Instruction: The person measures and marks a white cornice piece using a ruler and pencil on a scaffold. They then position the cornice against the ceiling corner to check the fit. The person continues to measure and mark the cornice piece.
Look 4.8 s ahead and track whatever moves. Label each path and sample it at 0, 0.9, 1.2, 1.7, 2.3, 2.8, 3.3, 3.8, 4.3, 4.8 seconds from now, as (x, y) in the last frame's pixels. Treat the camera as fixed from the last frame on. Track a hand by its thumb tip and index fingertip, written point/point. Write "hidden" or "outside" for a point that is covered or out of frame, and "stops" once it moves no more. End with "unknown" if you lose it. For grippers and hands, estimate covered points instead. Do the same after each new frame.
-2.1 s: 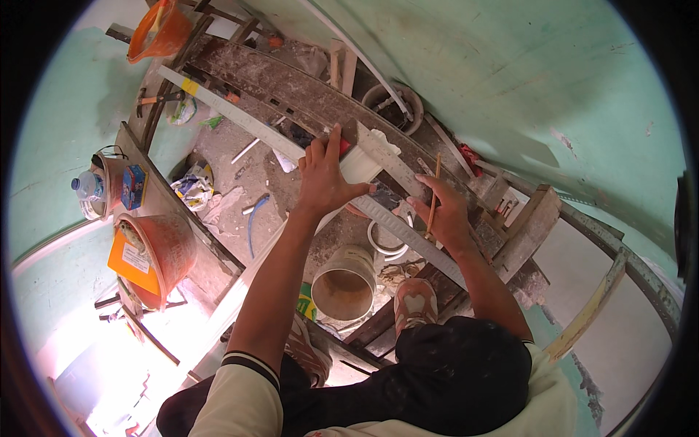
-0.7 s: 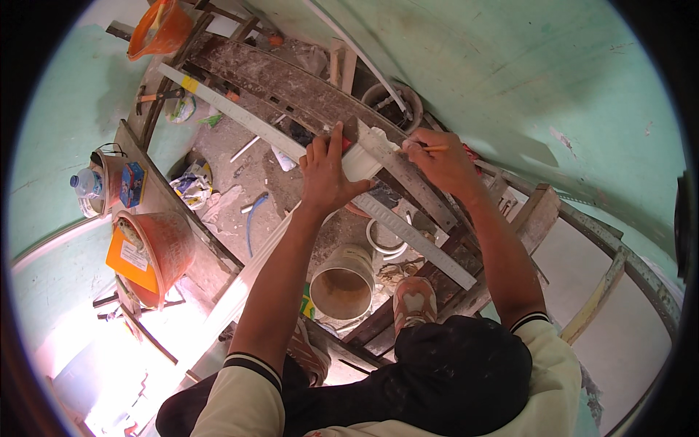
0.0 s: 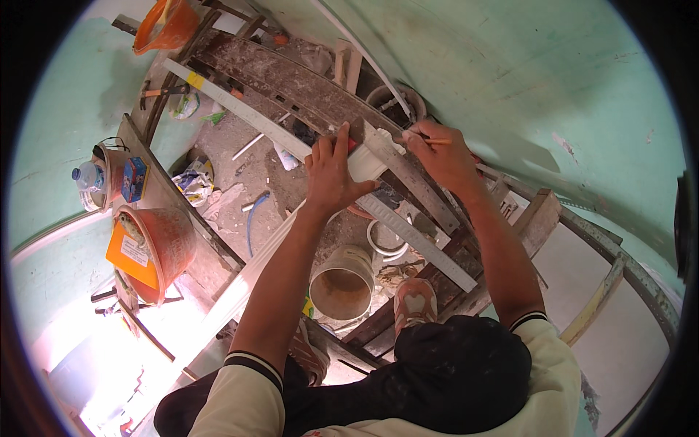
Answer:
orange pencil: (433, 141) (418, 139) (413, 133) (438, 148) (438, 149) (463, 163) (456, 197) (441, 167) (451, 159) (442, 155)
metal try square with red handle: (395, 166) (394, 165) (395, 164) (396, 166) (396, 166) (399, 166) (377, 189) (372, 194) (362, 199) (360, 200)
left hand: (372, 187)/(345, 124) (372, 187)/(345, 124) (372, 187)/(346, 124) (372, 186)/(346, 124) (372, 186)/(345, 124) (374, 186)/(347, 124) (342, 215)/(318, 185) (342, 225)/(339, 197) (328, 241)/(323, 216) (329, 245)/(329, 216)
right hand: (409, 139)/(411, 138) (397, 135)/(400, 135) (393, 127)/(396, 128) (415, 144)/(421, 150) (413, 146)/(419, 151) (446, 167)/(450, 165) (448, 207)/(449, 184) (438, 176)/(431, 150) (424, 169)/(418, 150) (413, 162)/(418, 151)

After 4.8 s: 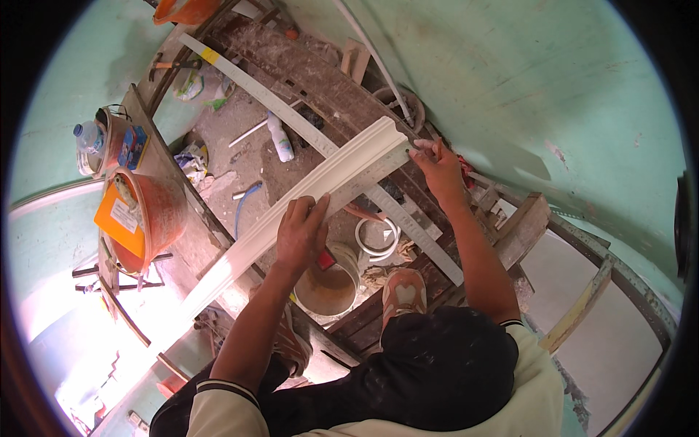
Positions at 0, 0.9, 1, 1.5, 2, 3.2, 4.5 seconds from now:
orange pencil: (440, 150) (436, 148) (437, 149) (437, 147) (461, 140) (419, 133) hidden
right hand: (413, 153)/(417, 144) (412, 154)/(412, 150) (411, 154)/(412, 149) (412, 153)/(412, 148) (471, 121)/(444, 135) (394, 151)/(397, 149) unknown

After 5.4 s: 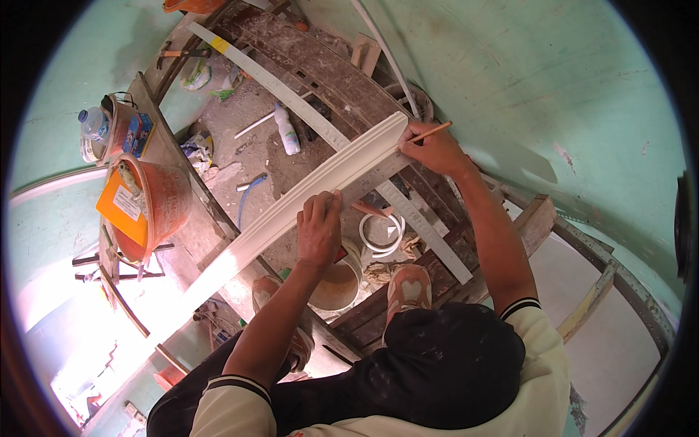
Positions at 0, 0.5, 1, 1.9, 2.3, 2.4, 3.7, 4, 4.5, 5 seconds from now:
orange pencil: (428, 133) (428, 133) (428, 133) (449, 128) (453, 136) (454, 158) (506, 133) (567, 137) hidden hidden
metal try square with red handle: (366, 181) (366, 182) (367, 181) (369, 181) (370, 179) (370, 179) (345, 157) (121, 118) (211, 232) (224, 202)

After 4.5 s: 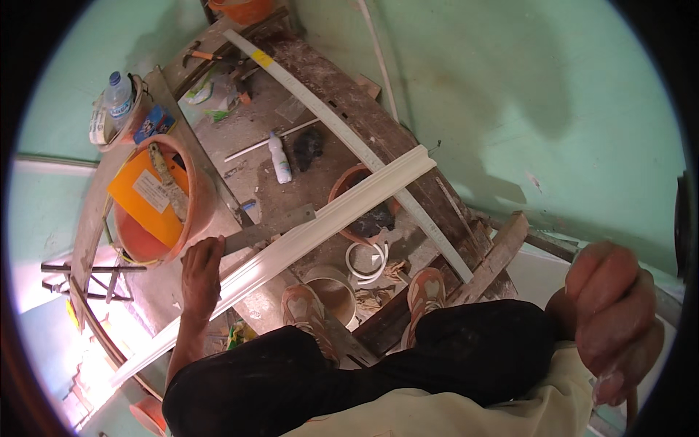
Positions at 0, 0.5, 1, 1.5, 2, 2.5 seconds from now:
metal try square with red handle: (257, 234) (253, 212) (248, 216) (257, 215) stops
white cornice piece: (278, 255) (278, 255) (278, 255) (278, 255) (278, 255) (355, 217)
thin saw blade: (458, 212) (458, 212) (458, 212) (458, 212) (458, 201) (431, 189)
left hand: (218, 258)/(222, 237) (223, 240)/(226, 222) (221, 242)/(222, 226) (246, 248)/(246, 233) (352, 200)/(353, 169) (388, 204)/(382, 162)
right hand: (596, 408)/(591, 411) (598, 420)/outside (619, 382)/(607, 389) (495, 207)/(493, 207) (470, 224)/(476, 222) (434, 214)/(436, 210)

